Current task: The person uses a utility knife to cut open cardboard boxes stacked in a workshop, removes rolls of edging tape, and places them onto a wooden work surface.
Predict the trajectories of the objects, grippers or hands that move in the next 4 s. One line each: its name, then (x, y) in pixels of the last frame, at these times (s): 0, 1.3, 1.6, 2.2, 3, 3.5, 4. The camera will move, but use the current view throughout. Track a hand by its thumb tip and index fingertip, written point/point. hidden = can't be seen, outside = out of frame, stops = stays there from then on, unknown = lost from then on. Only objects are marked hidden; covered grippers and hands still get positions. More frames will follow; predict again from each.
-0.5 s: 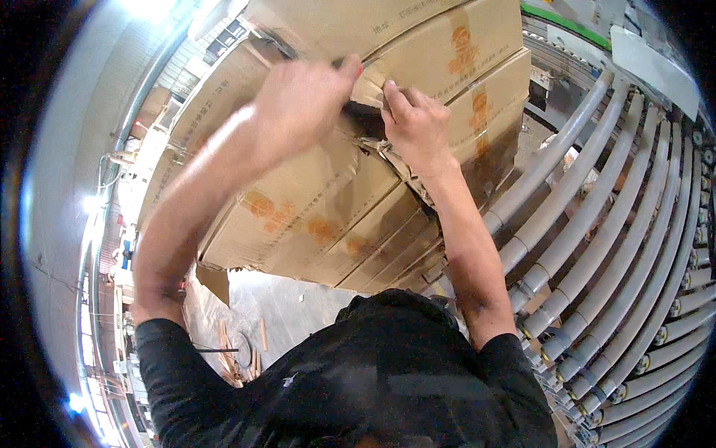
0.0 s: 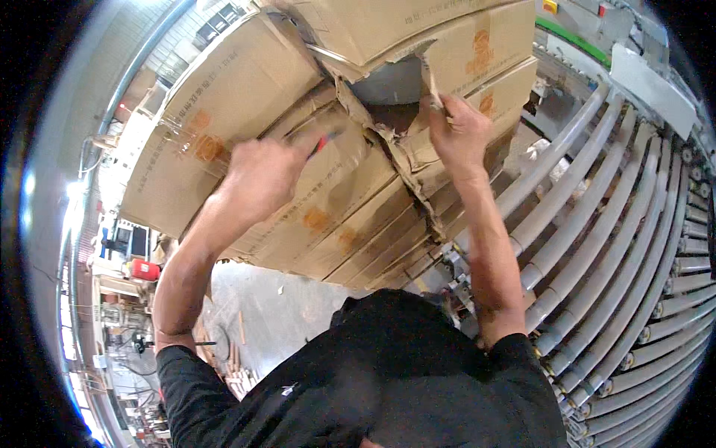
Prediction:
red and black utility knife: (321, 143) (351, 211) (346, 217) (345, 238) (356, 247) (365, 248) (380, 244)
brown cardboard box flap: (431, 83) (453, 144) (451, 143) (469, 140) (463, 125) (457, 122) (457, 147)
left hand: (304, 146)/(320, 125) (345, 225)/(348, 197) (342, 229)/(346, 204) (340, 251)/(347, 225) (348, 259)/(357, 237) (357, 259)/(365, 240) (375, 253)/(382, 232)
right hand: (435, 102)/(439, 97) (442, 184)/(416, 179) (402, 137)/(409, 125) (428, 107)/(446, 87) (426, 113)/(436, 97) (413, 142)/(431, 120) (460, 192)/(470, 186)

